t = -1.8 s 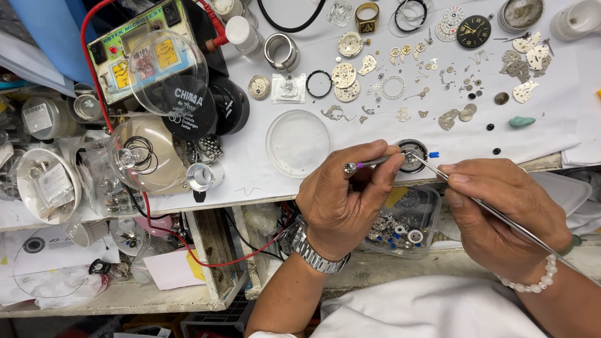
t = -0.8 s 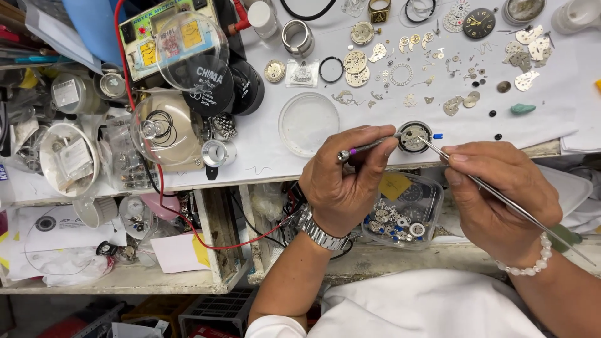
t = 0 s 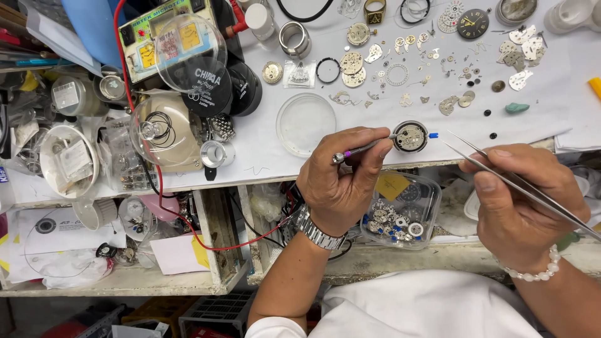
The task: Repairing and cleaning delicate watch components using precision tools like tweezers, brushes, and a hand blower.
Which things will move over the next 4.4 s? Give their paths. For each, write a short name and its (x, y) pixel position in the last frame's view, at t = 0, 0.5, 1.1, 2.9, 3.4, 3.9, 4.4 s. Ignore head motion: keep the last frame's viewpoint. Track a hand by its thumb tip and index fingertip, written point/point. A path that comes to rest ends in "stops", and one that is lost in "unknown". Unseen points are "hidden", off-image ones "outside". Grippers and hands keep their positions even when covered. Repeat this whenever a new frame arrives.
small screwdriver with purple band: (360, 149) (360, 159) (362, 156) outside stops
long steel tweezers: (524, 188) (520, 194) (513, 227) hidden hidden hidden hidden
left hand: (385, 147)/(362, 138) (390, 148)/(367, 138) (395, 142)/(373, 132) (432, 147)/(388, 112) (425, 153)/(378, 111) (420, 157)/(374, 113) (425, 166)/(381, 114)
right hand: (482, 170)/(502, 156) (487, 174)/(499, 152) (476, 200)/(486, 184) unknown

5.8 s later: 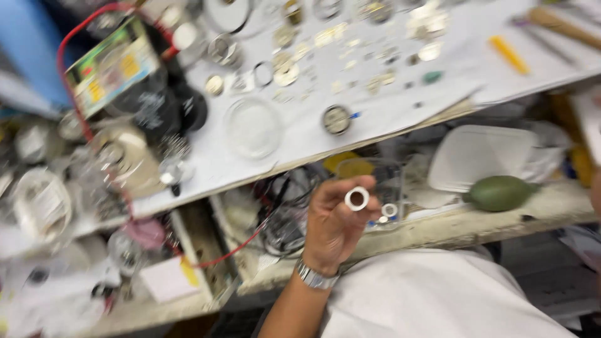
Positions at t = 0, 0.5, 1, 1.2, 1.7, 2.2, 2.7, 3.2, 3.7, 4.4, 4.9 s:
white watch date ring: (357, 198) (374, 213) (361, 212) (354, 205) (344, 179) (358, 181) (371, 190) stops
wooden brush with orange bristles: (567, 28) (567, 28) outside outside (464, 260) (452, 245) (460, 200) (451, 210) (455, 211) (454, 202) (466, 213)
left hand: (346, 208)/(354, 186) (372, 217)/(382, 201) (365, 216)/(375, 198) (364, 212)/(372, 194) (361, 185)/(363, 166) (362, 188)/(363, 168) (357, 198)/(369, 181) (363, 197)/(369, 180) stops

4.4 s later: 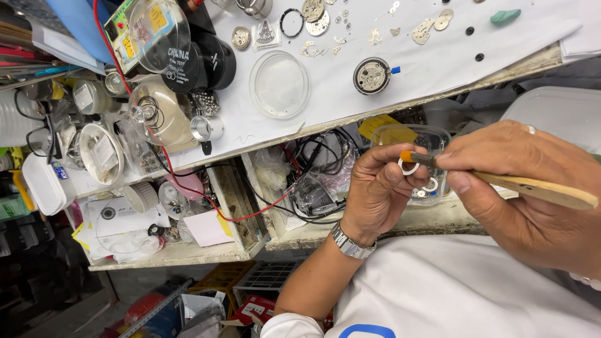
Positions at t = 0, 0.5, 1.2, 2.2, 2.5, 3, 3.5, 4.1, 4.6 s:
white watch date ring: (408, 164) (407, 162) (408, 164) (409, 163) (408, 162) (406, 164) (400, 172) (392, 175) (394, 173)
wooden brush with orange bristles: (500, 180) (514, 195) (497, 195) (493, 202) (498, 205) (527, 189) (515, 208) (498, 211) (491, 214)
left hand: (396, 170)/(406, 149) (394, 168)/(403, 148) (395, 171)/(405, 150) (396, 171)/(406, 149) (396, 170)/(405, 149) (416, 172)/(378, 129) (409, 187)/(345, 130) (388, 188)/(379, 166) (389, 184)/(388, 162)
right hand: (457, 177)/(444, 159) (469, 180)/(457, 167) (454, 185)/(445, 173) (453, 192)/(443, 176) (456, 195)/(445, 178) (511, 187)/(497, 166) (492, 203)/(476, 186) (465, 202)/(449, 179) (452, 200)/(440, 185)

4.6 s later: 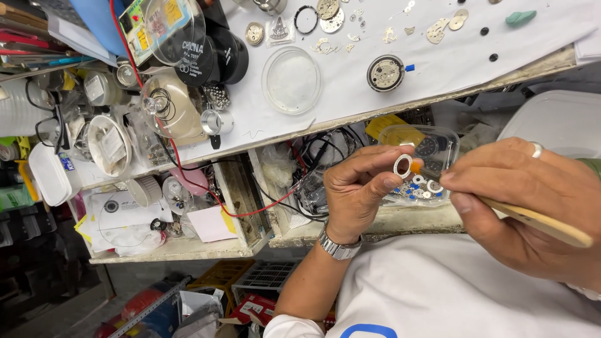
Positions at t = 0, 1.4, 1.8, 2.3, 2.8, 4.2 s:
white watch date ring: (403, 166) (413, 167) (411, 168) (410, 169) (410, 169) (417, 166)
wooden brush with orange bristles: (501, 206) (516, 201) (515, 191) (512, 201) (511, 201) (512, 213)
left hand: (397, 177)/(397, 156) (402, 178)/(407, 157) (401, 179)/(405, 156) (399, 178)/(404, 158) (399, 177)/(406, 160) (405, 176)/(411, 157)
right hand: (461, 192)/(449, 177) (469, 190)/(457, 176) (473, 185)/(456, 170) (469, 195)/(449, 180) (468, 196)/(449, 178) (471, 203)/(452, 182)

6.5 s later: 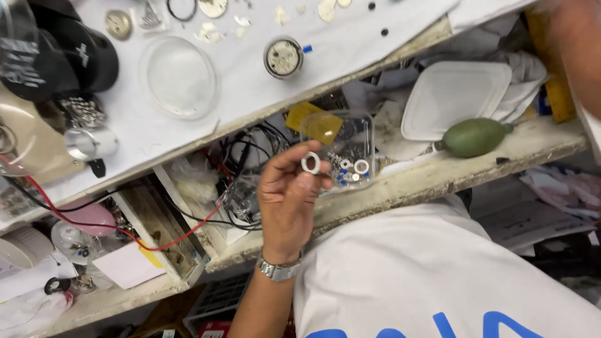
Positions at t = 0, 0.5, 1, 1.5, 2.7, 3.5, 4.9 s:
white watch date ring: (311, 162) (361, 168) (376, 164) (372, 161) (363, 160) (370, 167) (331, 149)
green rubber hand blower: (473, 137) (462, 161) hidden hidden (348, 167) (389, 155) (434, 142)
left hand: (308, 179)/(304, 153) (372, 175)/(319, 129) (389, 175)/(320, 109) (380, 170)/(317, 110) (370, 171)/(300, 107) (383, 177)/(305, 111) (324, 156)/(336, 137)
right hand: (553, 2)/(539, 3) (489, 127)/(449, 121) (508, 149)/(460, 130) (507, 132)/(466, 124) (462, 112)/(423, 107) (484, 122)/(435, 101) unknown

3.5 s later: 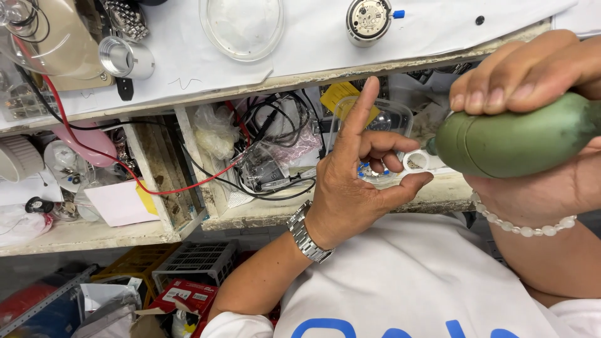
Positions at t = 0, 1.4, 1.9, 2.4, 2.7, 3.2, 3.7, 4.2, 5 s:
flat fine-tipped tweezers: hidden hidden hidden hidden (434, 208) (422, 203) (453, 183) (487, 118) (485, 124)
white watch date ring: (417, 161) (380, 133) (364, 129) (349, 126) (343, 125) (349, 130) (369, 126) (381, 94) (381, 105)
green rubber hand blower: (513, 139) (490, 153) (490, 153) (490, 153) (490, 153) (490, 153) (490, 153) hidden hidden
left hand: (425, 176)/(368, 85) (373, 138)/(388, 121) (400, 301)/(449, 280) (327, 129)/(359, 107) (320, 127)/(354, 107) (329, 131)/(362, 112) (310, 121)/(374, 87) (395, 144)/(368, 150) (396, 145)/(393, 131)

